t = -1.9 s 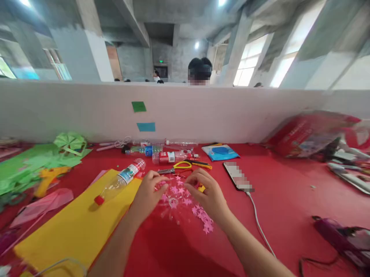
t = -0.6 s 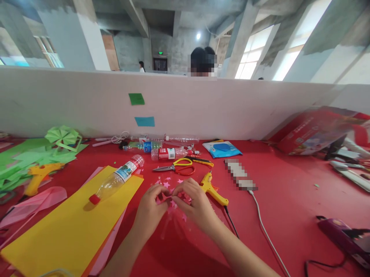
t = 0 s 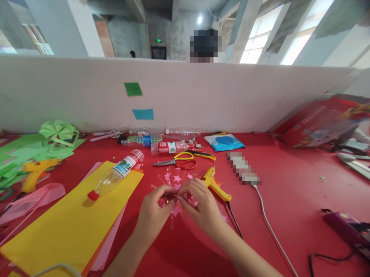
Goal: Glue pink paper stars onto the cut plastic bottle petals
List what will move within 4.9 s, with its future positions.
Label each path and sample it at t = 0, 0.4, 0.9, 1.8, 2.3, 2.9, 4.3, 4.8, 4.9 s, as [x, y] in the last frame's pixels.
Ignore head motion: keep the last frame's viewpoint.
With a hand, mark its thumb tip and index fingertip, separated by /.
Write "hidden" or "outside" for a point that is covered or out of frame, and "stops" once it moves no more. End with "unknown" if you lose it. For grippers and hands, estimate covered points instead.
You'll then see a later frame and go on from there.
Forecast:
pink paper star: [175, 196] [177, 195] [178, 195] [176, 192] [177, 190] [175, 189] [174, 189] hidden hidden
left hand: [174, 198]/[176, 195] [173, 198]/[178, 195] [177, 197]/[179, 198] [176, 191]/[175, 197] [175, 188]/[174, 195] [173, 186]/[173, 196] [173, 189]/[173, 190] [167, 187]/[168, 190] [166, 186]/[164, 191]
right hand: [180, 194]/[179, 200] [183, 200]/[177, 201] [185, 195]/[180, 199] [181, 193]/[178, 195] [181, 192]/[176, 194] [178, 194]/[175, 193] [177, 194]/[173, 195] [188, 191]/[180, 187] [192, 187]/[183, 186]

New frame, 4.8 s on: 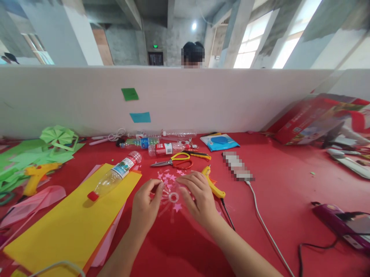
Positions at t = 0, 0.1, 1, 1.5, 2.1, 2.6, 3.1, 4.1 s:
left hand: [162, 185]/[163, 188] [161, 183]/[160, 189] [161, 193]/[167, 188] [130, 178]/[134, 190] [141, 176]/[134, 175] [141, 176]/[138, 176] [141, 176]/[135, 176] [171, 217]/[178, 211]
right hand: [181, 187]/[174, 183] [185, 183]/[177, 182] [190, 180]/[182, 187] [206, 167]/[207, 183] [214, 172]/[214, 175] [209, 179]/[209, 178] [219, 183]/[212, 180] [207, 191]/[204, 195]

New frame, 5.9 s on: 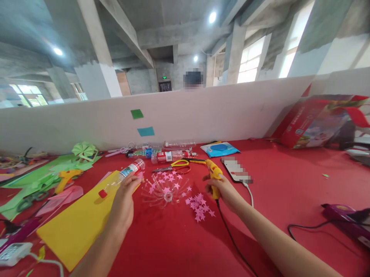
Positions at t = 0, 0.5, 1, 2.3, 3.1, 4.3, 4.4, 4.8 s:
yellow hot glue gun: [214, 174] [196, 179] [197, 170] [206, 201] [203, 202] [203, 205] [205, 202] [205, 185]
clear cut-bottle flower with pink stars: [167, 192] [166, 189] [171, 184] stops
pink paper star: [140, 175] [149, 182] [156, 177] [169, 187] [170, 189] stops
left hand: [140, 181]/[139, 182] [149, 182]/[148, 181] [155, 175]/[154, 175] [169, 190]/[168, 195] [170, 191]/[171, 196] [169, 192]/[171, 196] [168, 192]/[171, 196] [170, 191]/[170, 199]
right hand: [208, 182]/[206, 179] [182, 186]/[185, 179] [186, 180]/[188, 172] [196, 213]/[197, 208] [193, 212]/[199, 217] [192, 213]/[200, 219] [195, 206]/[201, 211] [214, 192]/[212, 190]

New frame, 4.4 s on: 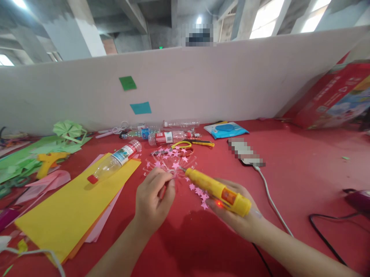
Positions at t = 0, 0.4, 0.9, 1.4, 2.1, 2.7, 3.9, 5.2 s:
yellow hot glue gun: [220, 193] [211, 169] stops
pink paper star: [173, 175] [176, 176] [185, 191] [195, 170] [175, 188] [176, 186] [175, 182] [175, 180]
left hand: [171, 180]/[175, 184] [173, 178]/[173, 188] [185, 194]/[180, 200] [158, 173]/[162, 172] [175, 192]/[178, 185] [175, 192]/[178, 189] [177, 184]/[176, 186] [175, 177]/[175, 182]
right hand: [205, 196]/[212, 201] [220, 176]/[219, 175] [195, 195]/[189, 197] [201, 170]/[204, 175] [182, 190]/[180, 193] [182, 188]/[181, 195] [181, 186]/[179, 186] [182, 184]/[179, 187]

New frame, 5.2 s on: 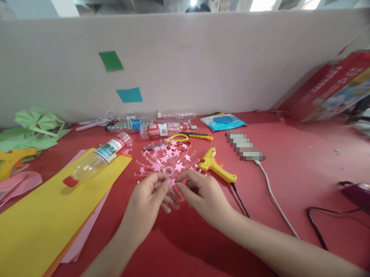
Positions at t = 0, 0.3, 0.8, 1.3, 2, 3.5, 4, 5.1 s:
yellow hot glue gun: [214, 165] [214, 165] [214, 165] [214, 165] [214, 165] [214, 165] [212, 160] [239, 206]
pink paper star: [173, 182] [173, 184] [174, 183] [162, 188] stops
pink paper star: hidden hidden hidden hidden hidden [196, 195] [196, 199] [171, 180]
left hand: [173, 178]/[172, 183] [174, 179]/[174, 187] [175, 180]/[175, 186] [166, 182]/[169, 174] [154, 179]/[150, 181] [201, 199]/[197, 207] [201, 199]/[196, 209] [171, 186]/[172, 191]
right hand: [180, 185]/[178, 189] [180, 185]/[177, 189] [177, 181]/[180, 189] [181, 178]/[177, 178] [204, 183]/[204, 189] [198, 192]/[201, 201] [218, 167]/[216, 164] [222, 218]/[215, 220]

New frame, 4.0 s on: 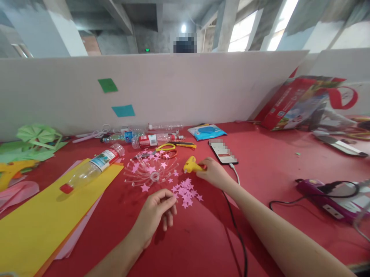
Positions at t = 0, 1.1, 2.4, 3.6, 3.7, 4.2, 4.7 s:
yellow hot glue gun: [193, 165] [194, 194] [191, 194] [194, 166] [193, 167] [188, 167] [188, 167]
pink paper star: [175, 197] [153, 180] [153, 182] [178, 199] [177, 198] [173, 199] [178, 186]
left hand: [178, 197]/[175, 206] [151, 185]/[154, 190] [151, 185]/[152, 194] [178, 199]/[176, 209] [177, 198]/[175, 206] [172, 201]/[171, 208] [165, 188]/[164, 176]
right hand: [198, 172]/[197, 169] [184, 204]/[185, 210] [180, 201]/[179, 207] [199, 173]/[197, 169] [199, 173]/[196, 166] [178, 198]/[174, 201] [183, 185]/[182, 190]

